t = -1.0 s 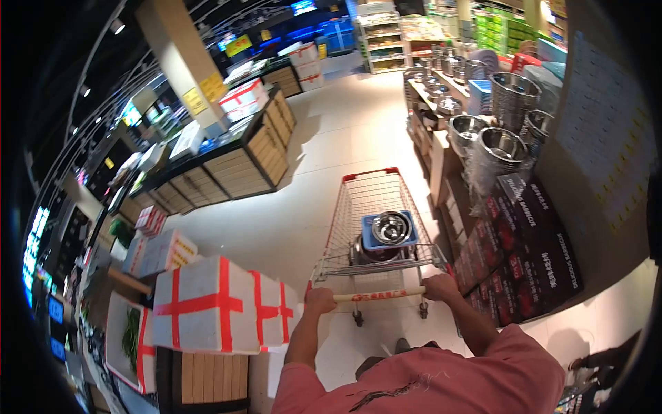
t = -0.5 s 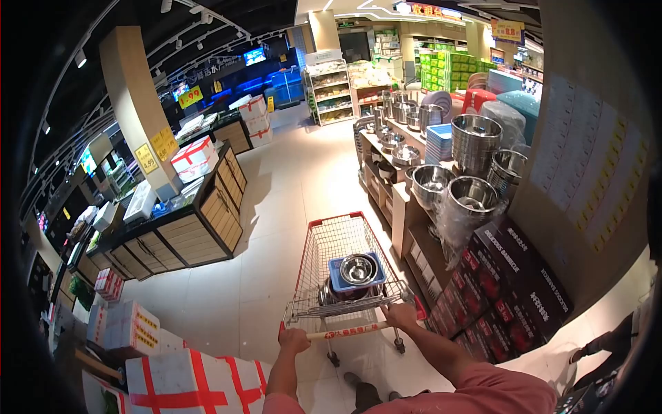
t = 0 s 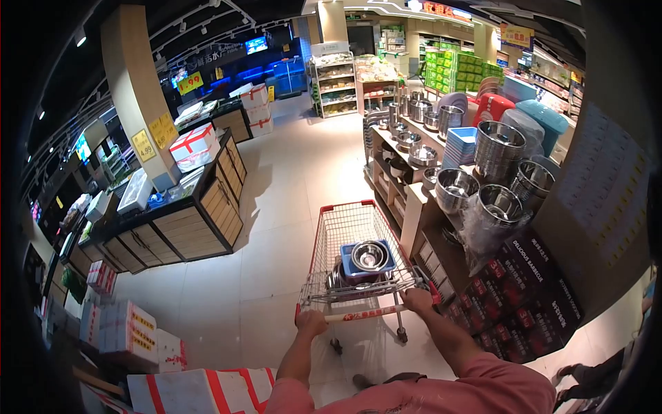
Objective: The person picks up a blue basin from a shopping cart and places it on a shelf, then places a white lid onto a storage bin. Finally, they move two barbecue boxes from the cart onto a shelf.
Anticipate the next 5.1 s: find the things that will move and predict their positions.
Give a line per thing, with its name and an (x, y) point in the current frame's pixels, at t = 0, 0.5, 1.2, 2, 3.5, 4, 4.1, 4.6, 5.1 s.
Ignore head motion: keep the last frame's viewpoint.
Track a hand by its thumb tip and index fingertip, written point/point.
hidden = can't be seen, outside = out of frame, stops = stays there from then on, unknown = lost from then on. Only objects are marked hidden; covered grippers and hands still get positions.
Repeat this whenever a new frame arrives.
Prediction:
wire shopping cart with red trim: (357, 261) (347, 248) (336, 215) (324, 201) (323, 195) (326, 188) (327, 187) (327, 183) (333, 175)
left hand: (324, 324)/(319, 322) (316, 308)/(311, 306) (304, 270)/(300, 269) (286, 244)/(283, 243) (286, 234)/(284, 230) (272, 167)/(267, 159) (273, 163)/(268, 155) (270, 155)/(269, 150) (300, 138)/(301, 135)
right hand: (400, 292)/(409, 298) (391, 279)/(399, 287) (365, 249)/(378, 261) (347, 231)/(355, 238) (347, 222)/(352, 226) (344, 206)/(349, 216) (343, 205)/(348, 214) (343, 197)/(349, 206) (344, 189)/(349, 197)

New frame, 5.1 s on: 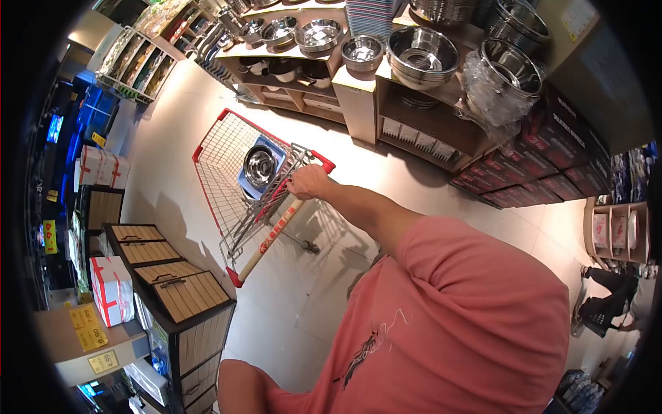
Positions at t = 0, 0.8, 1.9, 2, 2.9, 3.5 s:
wire shopping cart with red trim: (254, 184) (234, 172) (226, 156) (229, 152) (220, 154) (234, 185)
left hand: (197, 290)/(187, 276) (233, 218)/(237, 227) (237, 215)/(239, 223) (237, 214)/(239, 223) (257, 185)/(251, 194) (265, 232)/(259, 234)
right hand: (290, 185)/(305, 187) (277, 171)/(290, 171) (270, 166)/(281, 166) (270, 166)/(282, 166) (262, 158)/(275, 155) (280, 205)/(292, 198)

